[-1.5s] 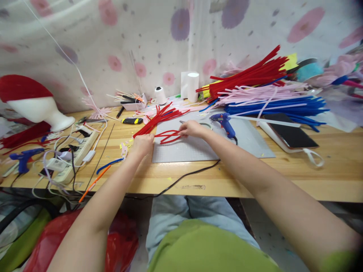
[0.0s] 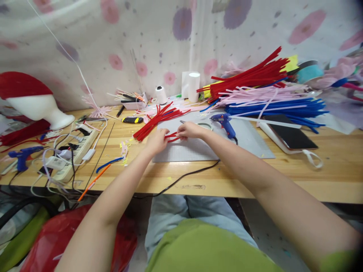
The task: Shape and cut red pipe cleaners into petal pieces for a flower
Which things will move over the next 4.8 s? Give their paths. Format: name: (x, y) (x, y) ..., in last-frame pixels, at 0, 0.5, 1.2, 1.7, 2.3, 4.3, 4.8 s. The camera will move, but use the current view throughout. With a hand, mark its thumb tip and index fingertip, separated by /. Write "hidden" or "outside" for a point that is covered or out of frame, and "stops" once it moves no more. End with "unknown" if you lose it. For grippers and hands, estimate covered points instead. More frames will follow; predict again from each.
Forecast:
white-handled scissors: (200, 124) (193, 126) (190, 119) (183, 130) (179, 128) hidden (201, 122)
red pipe cleaner: (172, 137) (169, 137) (168, 136) (163, 136) (168, 134) (179, 132) (182, 129)
left hand: (168, 138)/(168, 132) (166, 138)/(167, 137) (164, 131)/(165, 133) (161, 126)/(164, 127) (170, 127)/(171, 130) (177, 131)/(178, 129) (178, 132)/(182, 127)
right hand: (177, 135)/(179, 138) (199, 131)/(199, 127) (187, 120)/(188, 125) (185, 120)/(180, 137) (185, 116)/(176, 134) unknown

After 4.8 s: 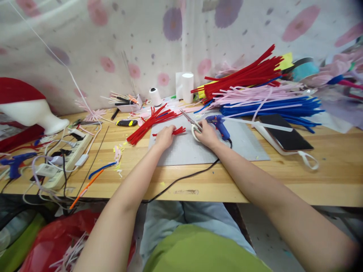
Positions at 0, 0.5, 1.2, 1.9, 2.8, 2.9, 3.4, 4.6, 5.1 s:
white-handled scissors: (194, 125) (195, 124) (189, 139) (192, 142) (192, 142) (192, 142) (192, 142) (189, 139) (185, 129)
red pipe cleaner: hidden hidden (147, 115) (172, 109) (170, 114) (171, 114) (171, 125) (156, 130) (154, 129)
left hand: (173, 135)/(176, 130) (154, 126)/(153, 123) (139, 118)/(140, 116) (160, 127)/(164, 129) (174, 130)/(175, 133) (174, 130)/(175, 134) (172, 133)/(175, 135) (152, 138)/(156, 141) (150, 138)/(153, 139)
right hand: (193, 131)/(197, 127) (194, 130)/(198, 126) (195, 142)/(192, 136) (175, 113)/(176, 119) (169, 129)/(172, 127) (169, 130)/(172, 128) (172, 119)/(174, 122) (196, 140)/(193, 135) (186, 135)/(187, 134)

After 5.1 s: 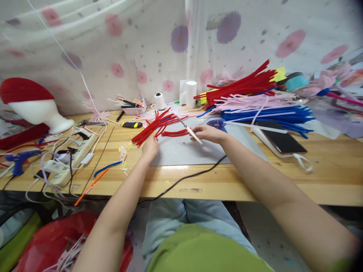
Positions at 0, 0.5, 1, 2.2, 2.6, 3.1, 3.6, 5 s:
white-handled scissors: (189, 131) (178, 133) (179, 129) (182, 126) (187, 132) (192, 127) (194, 130) (195, 139)
red pipe cleaner: (159, 131) (160, 131) (169, 130) (171, 127) (164, 128) (171, 128) hidden hidden
left hand: (155, 138)/(158, 140) (157, 136)/(160, 138) (164, 138)/(166, 138) (165, 136)/(168, 136) (158, 132)/(161, 132) (163, 133)/(164, 131) (153, 130)/(152, 128) (168, 130)/(171, 134)
right hand: (190, 137)/(191, 135) (181, 121)/(173, 138) (187, 118)/(173, 133) (181, 123)/(180, 127) (187, 122)/(184, 137) (191, 131)/(194, 132) (195, 136)/(195, 133) (184, 118)/(184, 123)

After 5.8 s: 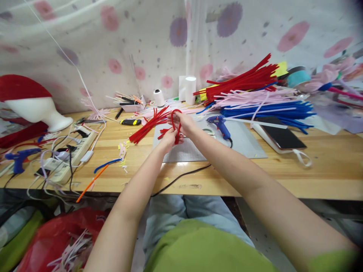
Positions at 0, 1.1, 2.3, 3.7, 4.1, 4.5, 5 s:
white-handled scissors: (194, 136) (194, 136) (195, 135) (185, 126) (188, 123) (187, 122) (197, 120)
red pipe cleaner: (176, 113) (172, 123) (158, 127) (174, 129) (176, 126) (174, 125) (168, 123)
left hand: (179, 129)/(180, 130) (170, 135)/(171, 141) (157, 131)/(159, 137) (169, 137)/(170, 138) (171, 135)/(171, 137) (170, 134)/(170, 136) (164, 131)/(164, 132)
right hand: (175, 113)/(173, 113) (176, 120)/(180, 124) (203, 136)/(199, 132) (192, 116)/(177, 133) (195, 112)/(182, 127) (186, 120)/(184, 127) (195, 115)/(189, 129)

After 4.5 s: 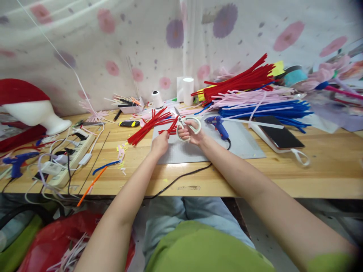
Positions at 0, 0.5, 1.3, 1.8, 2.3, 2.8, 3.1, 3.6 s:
white-handled scissors: (184, 123) (194, 121) (192, 125) (192, 126) (195, 129) (206, 130) stops
red pipe cleaner: hidden hidden hidden hidden (148, 113) (171, 123) (175, 117) (175, 118)
left hand: (168, 135)/(169, 137) (162, 132)/(163, 134) (147, 130)/(146, 128) (147, 131)/(145, 128) (139, 122)/(138, 118) (166, 132)/(164, 130) (170, 130)/(172, 133) (178, 128)/(180, 129)
right hand: (183, 121)/(182, 128) (193, 116)/(187, 130) (194, 132)/(195, 130) (194, 133)/(196, 129) (201, 131)/(203, 126) (178, 125)/(176, 123) (175, 120)/(173, 121) (170, 122)/(166, 125)

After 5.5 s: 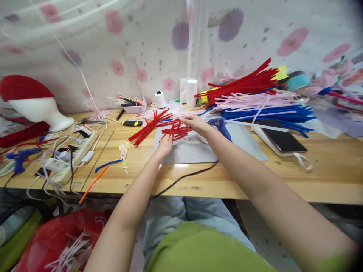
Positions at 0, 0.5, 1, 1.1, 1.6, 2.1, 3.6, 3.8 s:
white-handled scissors: (204, 136) (204, 136) (198, 131) (197, 131) (182, 128) (177, 126) (194, 123) (193, 125)
red pipe cleaner: (175, 125) (178, 128) (159, 130) (158, 130) (157, 130) (167, 129) hidden hidden
right hand: (179, 120)/(181, 123) (180, 120)/(184, 123) (204, 134)/(203, 134) (204, 134)/(204, 134) (180, 125)/(178, 135) (181, 117)/(171, 132) (192, 128)/(195, 128) (192, 130)/(194, 128)

